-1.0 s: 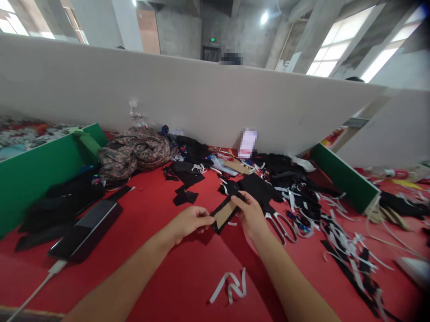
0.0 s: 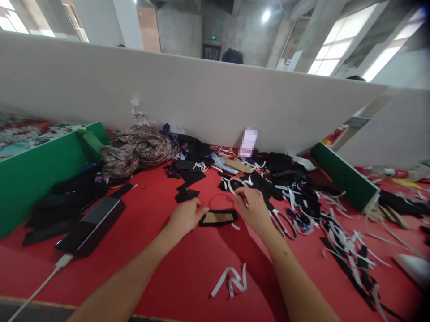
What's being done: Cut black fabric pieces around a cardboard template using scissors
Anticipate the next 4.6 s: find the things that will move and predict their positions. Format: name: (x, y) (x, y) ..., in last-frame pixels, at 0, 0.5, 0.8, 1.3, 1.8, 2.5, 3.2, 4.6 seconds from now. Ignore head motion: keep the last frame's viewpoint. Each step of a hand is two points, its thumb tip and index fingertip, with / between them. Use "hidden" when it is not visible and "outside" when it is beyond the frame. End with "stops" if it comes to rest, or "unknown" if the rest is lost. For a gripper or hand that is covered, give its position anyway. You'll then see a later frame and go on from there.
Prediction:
black fabric piece with cardboard template: (218, 217) (215, 218) (215, 218) (210, 219) (211, 220) (211, 220) (211, 220) (217, 216)
long curled white tape strip: (232, 186) (217, 191) (224, 206) (229, 238) (228, 238) (228, 237) (227, 237) (241, 217)
left hand: (206, 207)/(202, 208) (213, 206)/(213, 207) (211, 205)/(213, 205) (202, 216)/(206, 218) (202, 216)/(205, 216) (202, 218)/(205, 220) stops
right hand: (238, 196)/(236, 196) (220, 209)/(218, 209) (231, 203)/(229, 205) (213, 218)/(215, 220) (213, 216)/(214, 219) (214, 217)/(216, 221) (213, 217)/(216, 221) (236, 214)/(240, 217)

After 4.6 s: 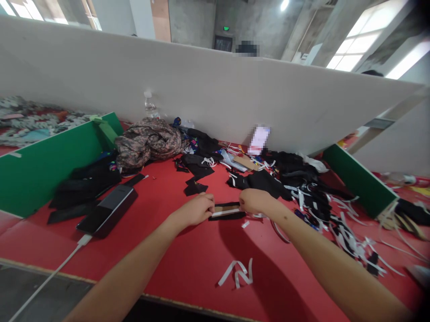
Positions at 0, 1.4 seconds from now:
black fabric piece with cardboard template: (226, 211) (239, 210)
long curled white tape strip: (250, 214) (257, 219)
left hand: (211, 212)/(212, 216) (237, 213)/(235, 205)

